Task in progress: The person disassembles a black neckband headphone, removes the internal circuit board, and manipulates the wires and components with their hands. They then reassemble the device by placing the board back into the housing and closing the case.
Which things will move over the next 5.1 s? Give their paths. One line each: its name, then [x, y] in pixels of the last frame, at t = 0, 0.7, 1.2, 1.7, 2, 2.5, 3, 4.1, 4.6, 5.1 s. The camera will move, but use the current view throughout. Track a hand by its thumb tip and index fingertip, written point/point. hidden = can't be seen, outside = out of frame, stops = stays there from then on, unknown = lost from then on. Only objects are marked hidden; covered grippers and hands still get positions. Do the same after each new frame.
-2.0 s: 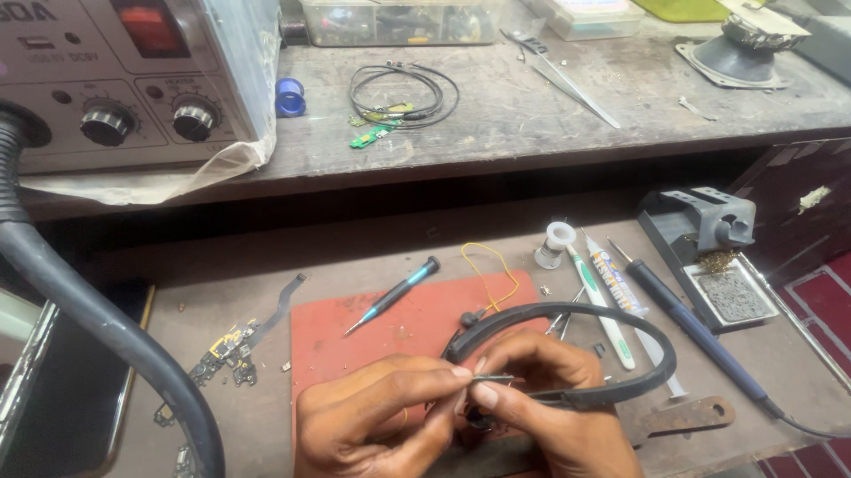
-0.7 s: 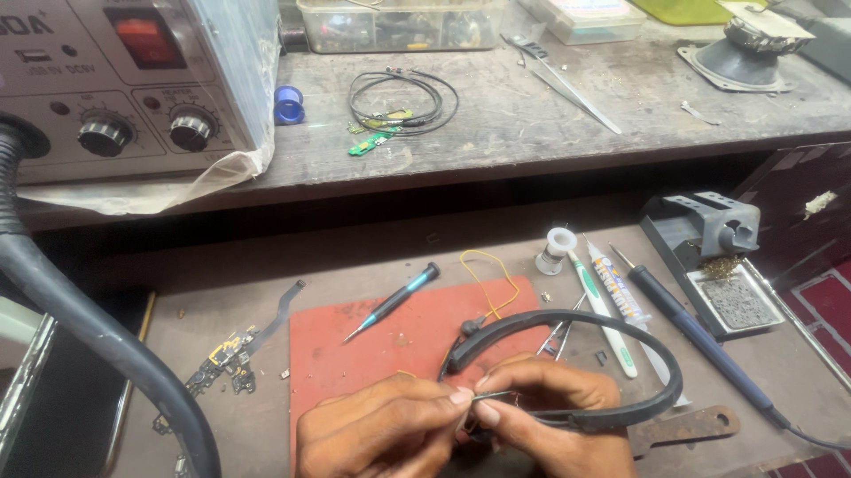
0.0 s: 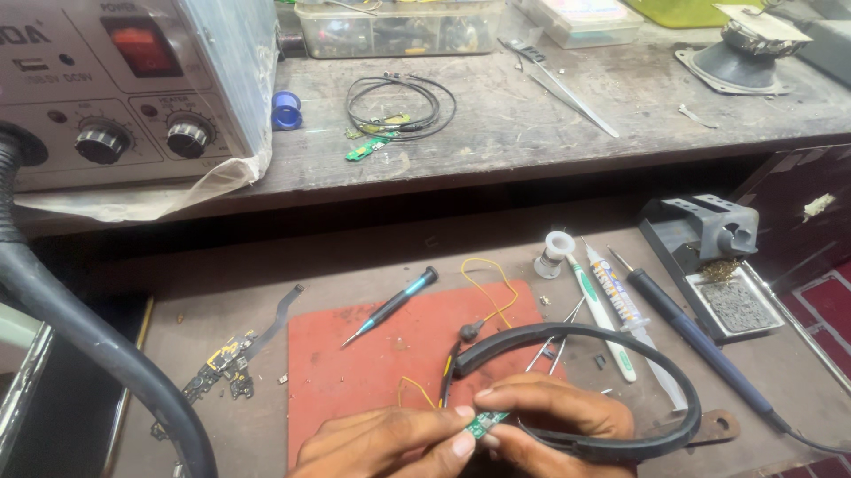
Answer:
black neckband headphone: [638, 447] [643, 459] [643, 459] [647, 456] [646, 452] [646, 453] [650, 453] [655, 464] [660, 428] [628, 339]
small green circuit board: [485, 422] [486, 434] [486, 437] [488, 433] [489, 430] [489, 432] [494, 435] [495, 447] [491, 413] [466, 354]
left hand: [470, 447]/[462, 420] [471, 453]/[459, 425] [465, 461]/[474, 440] [473, 452]/[469, 432] [473, 439]/[458, 425] [474, 448]/[459, 434] [477, 468]/[480, 454] [480, 465]/[477, 464] [474, 457]/[471, 439] [439, 374]/[442, 352]
right hand: [497, 443]/[486, 402] [503, 443]/[489, 410] [503, 443]/[489, 410] [496, 440]/[493, 404] [501, 435]/[493, 405] [502, 438]/[491, 408] [502, 434]/[492, 407] [505, 449]/[498, 415] [506, 414]/[491, 390] [496, 345]/[475, 364]

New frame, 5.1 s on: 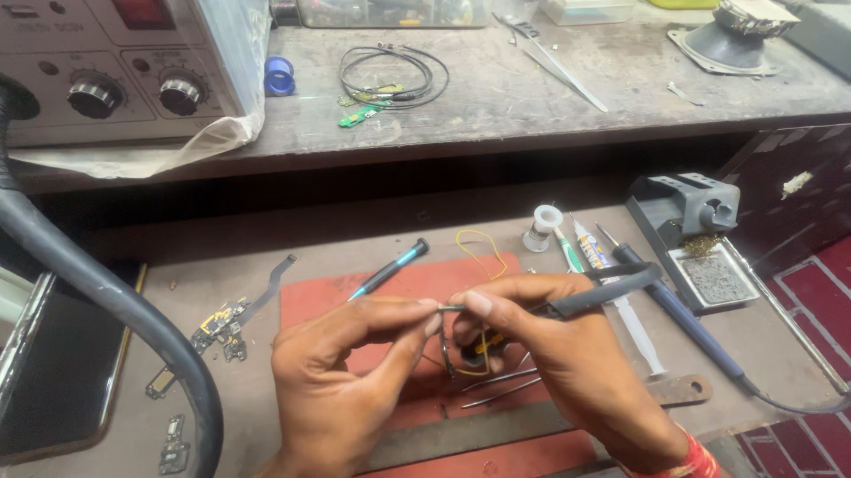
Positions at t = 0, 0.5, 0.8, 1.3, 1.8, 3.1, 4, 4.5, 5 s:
black neckband headphone: [601, 293] [591, 276] [588, 270] [584, 267] [585, 267] [588, 283] [593, 304] stops
small green circuit board: [449, 308] [436, 291] [431, 293] [432, 294] [432, 294] [435, 311] [439, 317] [444, 323] [445, 332]
left hand: [423, 325]/[425, 304] [407, 298]/[438, 303] [408, 303]/[430, 299] [409, 304]/[431, 301] [416, 309]/[431, 298] [424, 325]/[429, 312] [416, 332]/[421, 312] [418, 352]/[427, 323] [420, 354]/[432, 331]
right hand: [478, 300]/[458, 320] [466, 289]/[450, 280] [460, 294]/[447, 287] [459, 292]/[446, 293] [456, 294]/[444, 294] [462, 311]/[452, 308] [471, 326]/[460, 322] [470, 324]/[460, 317] [470, 332]/[462, 326]

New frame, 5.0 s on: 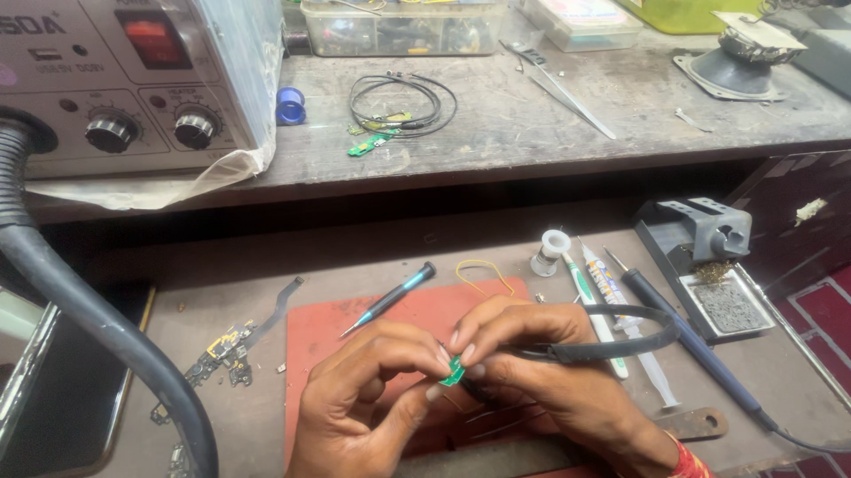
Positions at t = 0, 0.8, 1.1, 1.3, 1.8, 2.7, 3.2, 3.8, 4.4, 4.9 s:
black neckband headphone: [612, 349] [609, 341] [606, 333] [603, 332] [604, 334] [604, 335] [601, 331] stops
small green circuit board: [453, 370] [451, 371] [449, 356] [445, 352] [440, 348] stops
left hand: [427, 393]/[440, 371] [442, 383]/[443, 363] [439, 372]/[439, 354] [438, 369]/[440, 356] [431, 362]/[436, 347] [429, 361]/[434, 347] stops
right hand: [479, 370]/[471, 365] [475, 372]/[465, 363] [468, 363]/[462, 352] [463, 364]/[459, 351] [458, 359]/[456, 345] [460, 357]/[448, 342] [457, 356]/[441, 342] stops

